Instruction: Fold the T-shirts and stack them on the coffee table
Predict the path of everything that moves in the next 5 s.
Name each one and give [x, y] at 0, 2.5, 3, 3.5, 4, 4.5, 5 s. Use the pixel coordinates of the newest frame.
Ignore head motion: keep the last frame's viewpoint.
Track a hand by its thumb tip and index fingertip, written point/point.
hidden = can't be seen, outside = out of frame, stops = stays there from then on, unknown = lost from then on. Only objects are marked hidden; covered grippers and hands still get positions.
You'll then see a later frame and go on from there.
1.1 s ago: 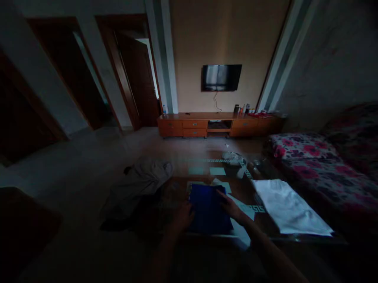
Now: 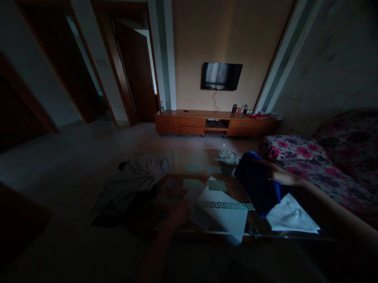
grey T-shirt: [133, 180] [132, 182] [148, 185] [204, 206] [207, 194] [203, 209] [203, 207]
left hand: [190, 210]/[191, 204] [159, 185]/[153, 174] [153, 170]/[152, 167] [182, 176]/[179, 171] [206, 207]/[206, 193] [199, 191]/[197, 186] [193, 185]/[192, 180]

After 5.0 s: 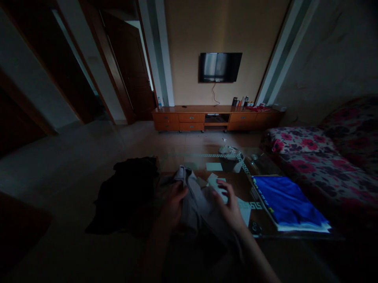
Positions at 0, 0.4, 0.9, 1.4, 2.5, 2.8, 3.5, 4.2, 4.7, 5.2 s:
grey T-shirt: [201, 212] [204, 208] [197, 202] [207, 202] [214, 210] [219, 208] [216, 210] outside [187, 219] [181, 277]
left hand: [189, 187]/[188, 181] [190, 189]/[189, 179] [185, 186]/[186, 179] [185, 186]/[178, 182] [180, 204]/[175, 197] [163, 165]/[162, 172] [152, 140]/[146, 142] [234, 189]/[236, 155] [181, 92]/[180, 96] [132, 63]/[146, 75]
right hand: [215, 194]/[218, 182] [222, 186]/[221, 188] [193, 221]/[197, 194] [224, 187]/[221, 187] [242, 181]/[239, 189] [263, 169]/[256, 173] [303, 139]/[294, 133] [233, 155]/[210, 152] [232, 198]/[213, 182] [245, 231]/[217, 206]

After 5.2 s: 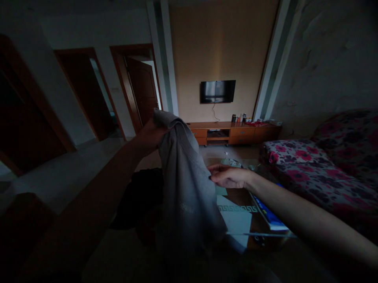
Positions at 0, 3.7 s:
grey T-shirt: [188, 193] [202, 195]
left hand: [173, 122]/[174, 121] [148, 140]/[150, 141]

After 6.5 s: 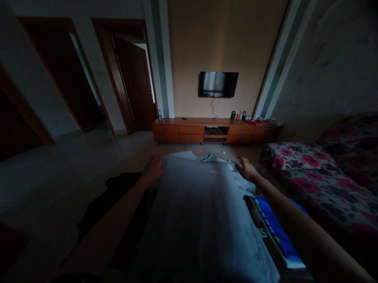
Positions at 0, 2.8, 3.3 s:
grey T-shirt: [201, 216] [197, 223] [195, 224]
left hand: [165, 164]/[163, 156] [153, 193]/[152, 193] [149, 198]/[151, 187]
right hand: [235, 168]/[235, 162] [221, 210]/[218, 208] [224, 216]/[220, 213]

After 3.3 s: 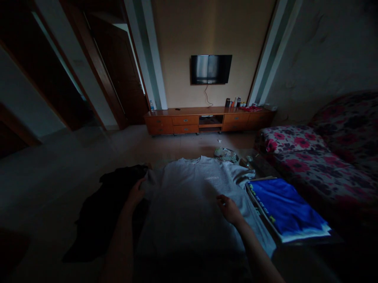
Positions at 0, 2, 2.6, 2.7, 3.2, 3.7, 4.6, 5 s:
blue T-shirt: [286, 206] [286, 206] [286, 206] [286, 206] [286, 206] [286, 206] [286, 206] [294, 210]
grey T-shirt: [192, 211] [200, 209] [197, 215] [197, 215] [195, 214] [196, 213] [200, 212] [202, 211]
folded white T-shirt: [304, 235] [304, 235] [304, 235] [304, 235] [304, 235] [304, 235] [304, 235] [320, 241]
left hand: [145, 190]/[146, 180] [178, 205]/[186, 189] [148, 208]/[152, 200] [147, 209]/[150, 202] [150, 208]/[155, 199] [164, 213]/[163, 200] stops
right hand: [219, 201]/[216, 199] [219, 211]/[215, 203] [220, 212]/[216, 204] [221, 212]/[216, 204] [217, 212]/[214, 204] [228, 213]/[229, 201] [246, 224]/[249, 209] [252, 188]/[255, 183]

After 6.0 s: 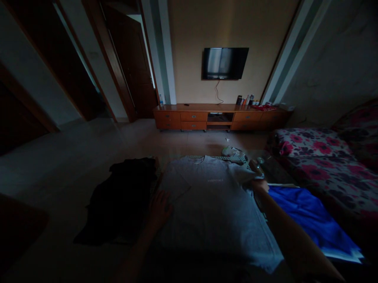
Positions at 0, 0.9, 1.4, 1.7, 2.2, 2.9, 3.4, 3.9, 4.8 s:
grey T-shirt: [208, 211] [203, 212] stops
left hand: [170, 206]/[169, 194] [169, 205]/[168, 194] [169, 206]/[168, 194] [169, 206]/[168, 194] [169, 206]/[168, 194] [169, 206]/[168, 194] [169, 206]/[168, 195] [169, 206]/[168, 195] [172, 195]/[172, 188]

